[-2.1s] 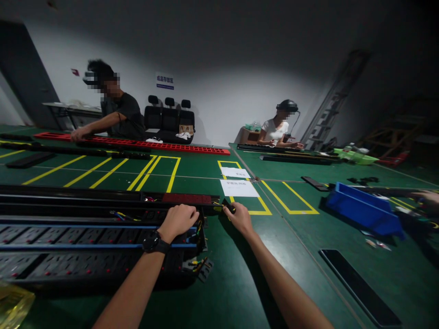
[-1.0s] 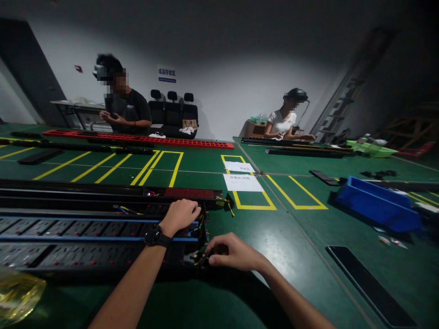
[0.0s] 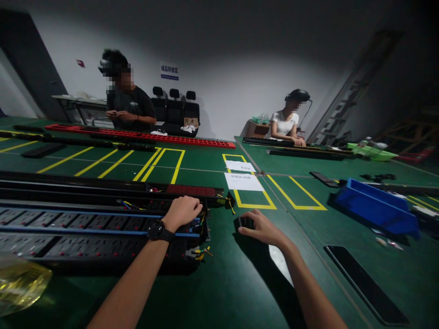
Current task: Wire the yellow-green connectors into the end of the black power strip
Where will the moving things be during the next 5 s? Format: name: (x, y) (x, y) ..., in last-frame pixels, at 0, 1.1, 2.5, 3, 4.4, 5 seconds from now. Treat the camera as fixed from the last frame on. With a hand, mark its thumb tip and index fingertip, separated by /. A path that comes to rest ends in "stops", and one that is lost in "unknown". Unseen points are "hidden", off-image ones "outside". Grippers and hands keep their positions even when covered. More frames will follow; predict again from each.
right hand: (240, 229)/(241, 219) (247, 218)/(241, 210) (242, 214)/(236, 214) (240, 214)/(233, 211) (252, 219)/(251, 216) (245, 222)/(244, 216)

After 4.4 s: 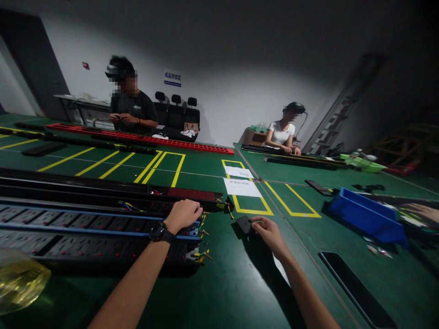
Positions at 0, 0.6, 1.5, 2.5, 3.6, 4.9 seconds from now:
black plastic end cap: (244, 224) (248, 226) (247, 206) (247, 225) hidden hidden
yellow-green connector wire: (230, 208) (230, 208) (230, 208) (230, 208) (227, 205) (228, 225)
right hand: (251, 224)/(250, 222) (244, 227)/(243, 221) (252, 208)/(249, 206) (248, 226)/(246, 225) (232, 211)/(226, 206) (219, 227)/(219, 231)

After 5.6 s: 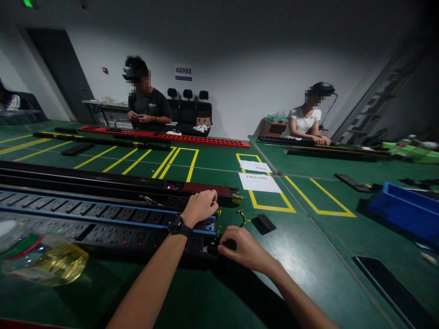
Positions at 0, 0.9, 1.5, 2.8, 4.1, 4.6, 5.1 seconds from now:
yellow-green connector wire: (219, 239) (244, 228) (246, 238) stops
left hand: (212, 202)/(215, 201) (217, 201)/(215, 202) (242, 228)/(241, 220) (206, 285)/(202, 301) stops
right hand: (220, 247)/(220, 250) (251, 224)/(256, 232) (252, 212)/(256, 222) (263, 293)/(243, 303) unknown

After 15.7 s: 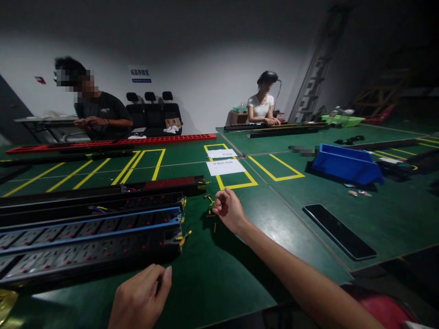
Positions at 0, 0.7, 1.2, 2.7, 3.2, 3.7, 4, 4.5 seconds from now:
yellow-green connector wire: (213, 218) (213, 218) (213, 219) (197, 244) (195, 244) (187, 236) stops
left hand: (170, 273)/(165, 288) (170, 270)/(165, 288) (170, 270)/(165, 287) (193, 249)/(196, 243) (196, 250)/(196, 255) (174, 238)/(174, 243) (172, 234)/(173, 236) (177, 234)/(179, 235)
right hand: (223, 185)/(219, 196) (223, 186)/(220, 196) (214, 192)/(218, 210) (192, 242)/(200, 246) (194, 247)/(201, 250) (195, 216)/(201, 227) (193, 219)/(198, 227) (193, 235)/(188, 236)

